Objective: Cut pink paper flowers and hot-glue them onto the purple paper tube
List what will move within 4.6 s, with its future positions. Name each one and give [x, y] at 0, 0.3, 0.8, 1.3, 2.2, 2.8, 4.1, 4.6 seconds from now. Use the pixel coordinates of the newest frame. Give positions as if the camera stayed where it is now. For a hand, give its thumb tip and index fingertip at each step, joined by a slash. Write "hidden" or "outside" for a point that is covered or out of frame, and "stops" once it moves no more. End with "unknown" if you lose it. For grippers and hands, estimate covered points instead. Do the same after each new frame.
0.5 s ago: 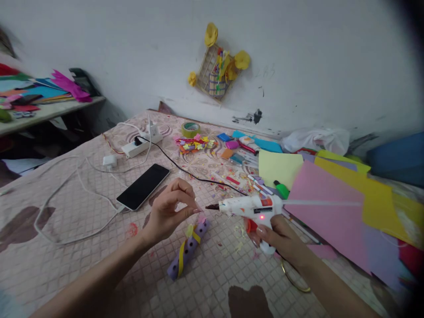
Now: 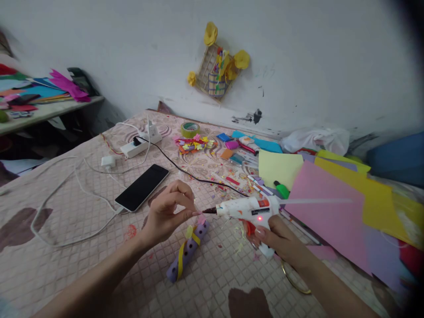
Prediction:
white hot glue gun: [252, 208] [251, 209] [251, 209] [254, 211] [250, 209] [229, 165] [230, 169] [230, 169]
small pink paper flower: [200, 214] [199, 214] [200, 216] [201, 216] [201, 214] [195, 194] [203, 211] [203, 212]
left hand: [199, 213]/[195, 214] [198, 214]/[196, 216] [197, 215]/[195, 217] [198, 216]/[197, 218] [199, 214]/[197, 215] [195, 194]/[189, 199] [204, 211]/[198, 213] [205, 213]/[202, 216]
right hand: [253, 228]/[256, 247] [252, 228]/[255, 245] [253, 229]/[255, 246] [254, 231]/[257, 249] [251, 225]/[255, 243] [226, 172]/[228, 172] [212, 214]/[208, 216] [210, 213]/[204, 216]

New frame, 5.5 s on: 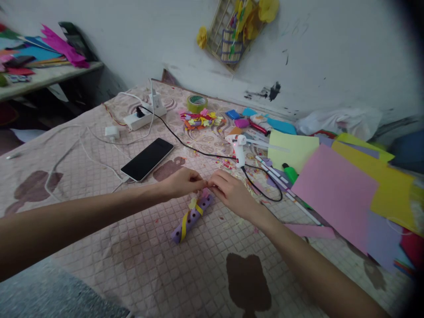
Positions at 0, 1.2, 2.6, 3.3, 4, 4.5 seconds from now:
small pink paper flower: [207, 185] [205, 193] stops
left hand: [207, 185]/[201, 192] [201, 192]/[199, 195] [203, 194]/[202, 196] [201, 188]/[199, 191] [191, 207]/[187, 195] [199, 191]/[197, 194]
right hand: [211, 187]/[210, 191] [212, 204]/[214, 198] [212, 204]/[214, 201] [213, 204]/[214, 201] [217, 200]/[214, 193] [214, 201]/[212, 200]

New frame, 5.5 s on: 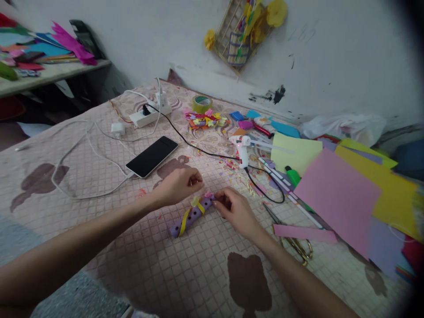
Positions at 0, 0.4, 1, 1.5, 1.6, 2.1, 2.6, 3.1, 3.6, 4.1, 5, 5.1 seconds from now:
small pink paper flower: [208, 194] [208, 194] [208, 194] [208, 194] [208, 194] [208, 194] [184, 181] [199, 161] stops
purple paper tube with yellow spiral: [193, 216] [181, 207] [180, 209] [180, 209] [180, 209] [180, 209] [183, 203] [191, 172] [186, 174] stops
pink paper strip: [305, 233] [305, 233] [305, 233] [305, 233] [305, 233] [305, 233] [305, 233] [305, 233] [301, 231] [291, 228] [289, 221] [289, 225]
left hand: [202, 185]/[200, 185] [184, 179]/[184, 175] [188, 171]/[188, 173] [160, 169]/[156, 155] [159, 168]/[162, 161] [163, 176]/[159, 161] [185, 207]/[178, 180] [189, 177]/[190, 155] [237, 209]/[228, 219] [232, 209]/[222, 221] [243, 242]/[243, 238] [244, 242]/[246, 237]
right hand: [216, 202]/[215, 200] [219, 202]/[217, 200] [186, 178]/[189, 179] [192, 172]/[198, 177] [194, 168]/[196, 173] [201, 166]/[201, 172] [242, 213]/[237, 219] [294, 239]/[284, 237] [361, 247]/[348, 251] [347, 238]/[339, 249] [310, 239]/[295, 225] [316, 244]/[299, 228]

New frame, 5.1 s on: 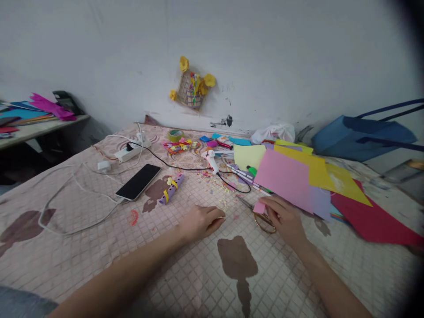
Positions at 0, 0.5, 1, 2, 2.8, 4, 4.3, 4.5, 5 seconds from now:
pink paper strip: [260, 208] [248, 218] [247, 214] [226, 219] [242, 210] [241, 206] [237, 205] [238, 204] [238, 208]
left hand: [222, 221]/[224, 220] [220, 220]/[223, 222] [220, 221]/[223, 223] [221, 219]/[229, 218] [232, 215]/[241, 210] [244, 226]/[241, 226] [244, 225]/[237, 223] [242, 224]/[235, 223] [244, 227]/[234, 225]
right hand: [270, 208]/[258, 201] [256, 221]/[248, 207] [253, 226]/[249, 210] [247, 240]/[239, 237] [250, 207]/[254, 214] [245, 216]/[247, 223] stops

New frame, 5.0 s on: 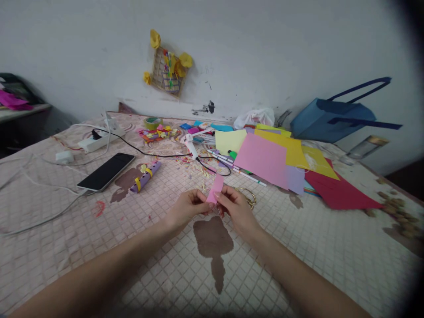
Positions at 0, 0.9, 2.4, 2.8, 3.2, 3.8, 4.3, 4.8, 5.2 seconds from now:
pink paper strip: [215, 190] [215, 190] [216, 191] [207, 189] [213, 198] [199, 217] [204, 212] [195, 203] [192, 208]
gold-handled scissors: [246, 195] [246, 195] [246, 195] [246, 195] [246, 195] [246, 195] [246, 195] [246, 195] [236, 194]
left hand: [216, 205]/[208, 206] [216, 202]/[212, 208] [215, 200]/[213, 211] [210, 197]/[205, 201] [210, 206]/[198, 223] [210, 207]/[208, 211] [210, 203]/[205, 210] [204, 193]/[200, 200] [205, 194]/[201, 200]
right hand: [216, 193]/[218, 201] [224, 187]/[219, 201] [216, 193]/[216, 198] [210, 206]/[213, 210] [224, 192]/[220, 194] [210, 212]/[208, 211] [211, 204]/[213, 208] [239, 183]/[240, 188] [238, 197]/[242, 192]

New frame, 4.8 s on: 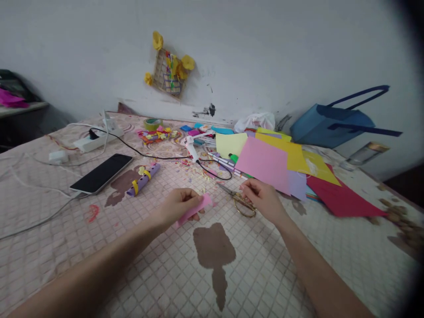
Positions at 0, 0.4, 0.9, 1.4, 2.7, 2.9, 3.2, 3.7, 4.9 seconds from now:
pink paper strip: [195, 208] [192, 213] [191, 210] [185, 202] [189, 210] [188, 211] [187, 214] [183, 212] [202, 193]
gold-handled scissors: [238, 200] [237, 198] [238, 190] [218, 209] [217, 209] [218, 210] [219, 210] [218, 212] [244, 187]
left hand: [206, 197]/[201, 205] [206, 198]/[201, 204] [202, 194]/[201, 201] [193, 186]/[195, 191] [202, 195]/[198, 201] [203, 197]/[198, 203] [203, 203]/[199, 209] [200, 205]/[195, 211] [209, 183]/[203, 187]
right hand: [241, 187]/[242, 193] [239, 202]/[244, 197] [237, 193]/[237, 195] [235, 201]/[214, 230] [233, 198]/[215, 229] [231, 199]/[216, 230] [231, 199]/[218, 232] [227, 202]/[219, 233] [203, 208]/[200, 210]

